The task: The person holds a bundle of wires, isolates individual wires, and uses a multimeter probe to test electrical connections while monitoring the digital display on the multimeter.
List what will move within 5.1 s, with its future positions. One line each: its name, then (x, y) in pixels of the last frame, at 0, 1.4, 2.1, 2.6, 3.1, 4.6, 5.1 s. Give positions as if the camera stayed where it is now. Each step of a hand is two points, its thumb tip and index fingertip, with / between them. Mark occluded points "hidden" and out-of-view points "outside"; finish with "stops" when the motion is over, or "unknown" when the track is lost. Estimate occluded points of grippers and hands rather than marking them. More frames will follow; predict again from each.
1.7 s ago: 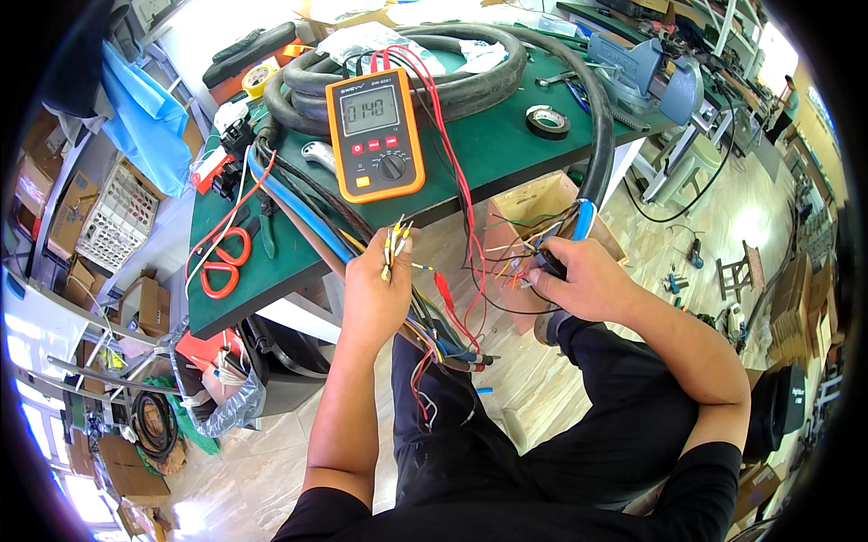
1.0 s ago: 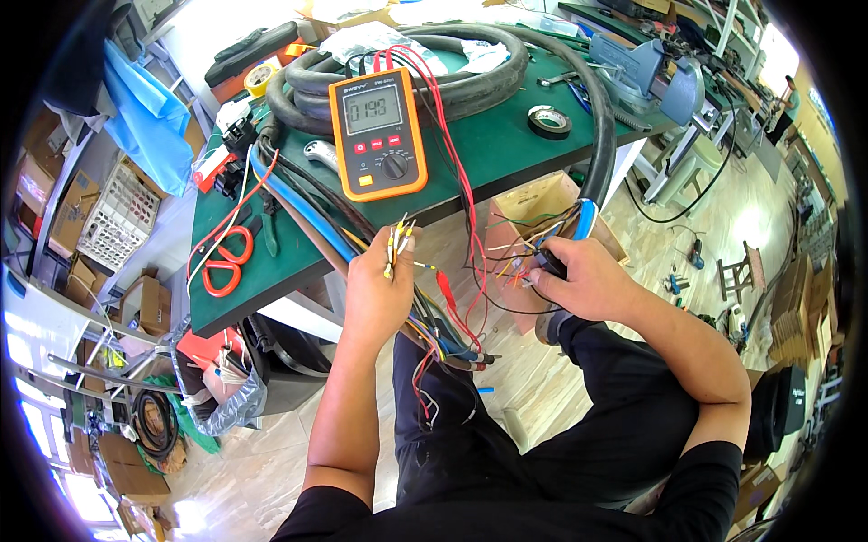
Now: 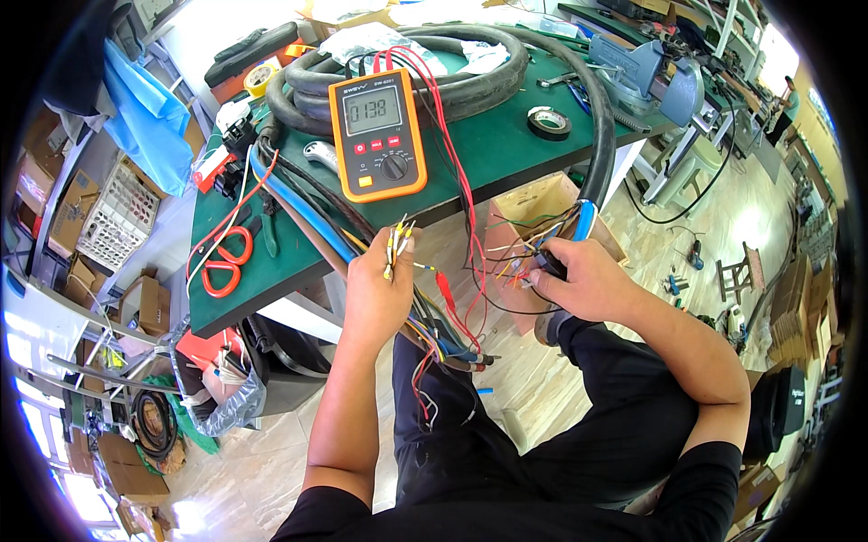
bundle of colored wires with yellow ferrules: (396, 255) (395, 256) (395, 256) (395, 255) (395, 256) (437, 225) (416, 224)
red alligator clip test lead: (445, 286) (445, 286) (445, 286) (445, 286) (445, 286) (512, 270) (504, 265)
black alligator clip test lead: (549, 263) (554, 258) (557, 254) (557, 254) (557, 255) (531, 273) (530, 274)
right hand: (536, 279)/(541, 267) (533, 269)/(538, 268) (540, 261)/(541, 264) (541, 260)/(544, 267) (540, 259)/(543, 267) (511, 301)/(504, 290) (509, 297)/(514, 291)

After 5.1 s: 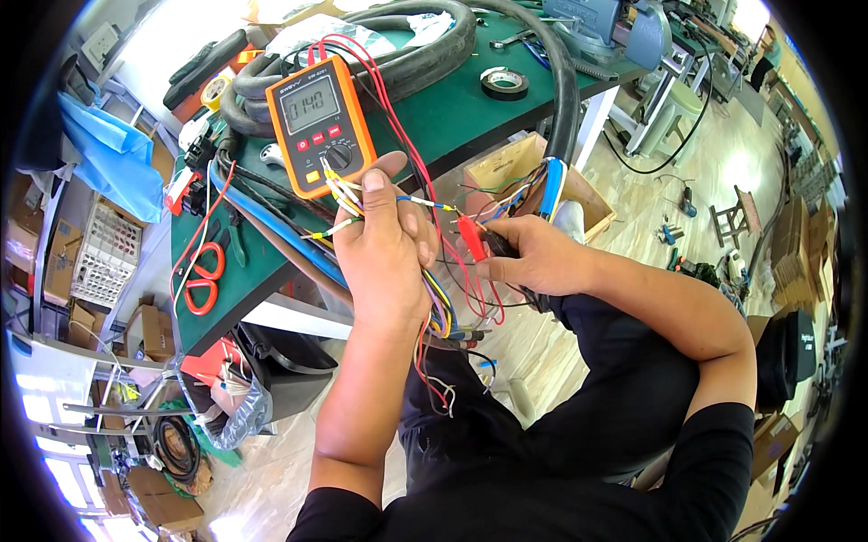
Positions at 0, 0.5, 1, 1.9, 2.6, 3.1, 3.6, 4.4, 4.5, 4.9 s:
bundle of colored wires with yellow ferrules: (361, 213) (324, 245) (450, 271) (453, 250) (459, 231) (452, 227) (448, 264) (351, 275) (370, 269) (413, 202)
red alligator clip test lead: (471, 238) (479, 252) (485, 262) (489, 271) (480, 272) (486, 255) (510, 223) (520, 269) (515, 259) (480, 239)
black alligator clip test lead: (498, 244) (511, 259) (517, 269) (515, 260) (515, 265) (509, 253) (536, 231) (542, 268) (535, 260) (500, 253)
left hand: (373, 172)/(403, 161) (327, 206)/(360, 189) (488, 262)/(486, 258) (473, 234)/(478, 266) (482, 227)/(489, 245) (470, 214)/(479, 241) (470, 242)/(501, 265) (310, 229)/(369, 223) (324, 210)/(389, 208) (357, 144)/(419, 142)
right hand: (478, 271)/(485, 264) (498, 283)/(506, 271) (512, 292)/(506, 273) (516, 283)/(509, 263) (520, 289)/(518, 272) (499, 282)/(502, 263) (508, 262)/(513, 251) (530, 305)/(524, 291) (518, 304)/(509, 290) (457, 289)/(467, 258)

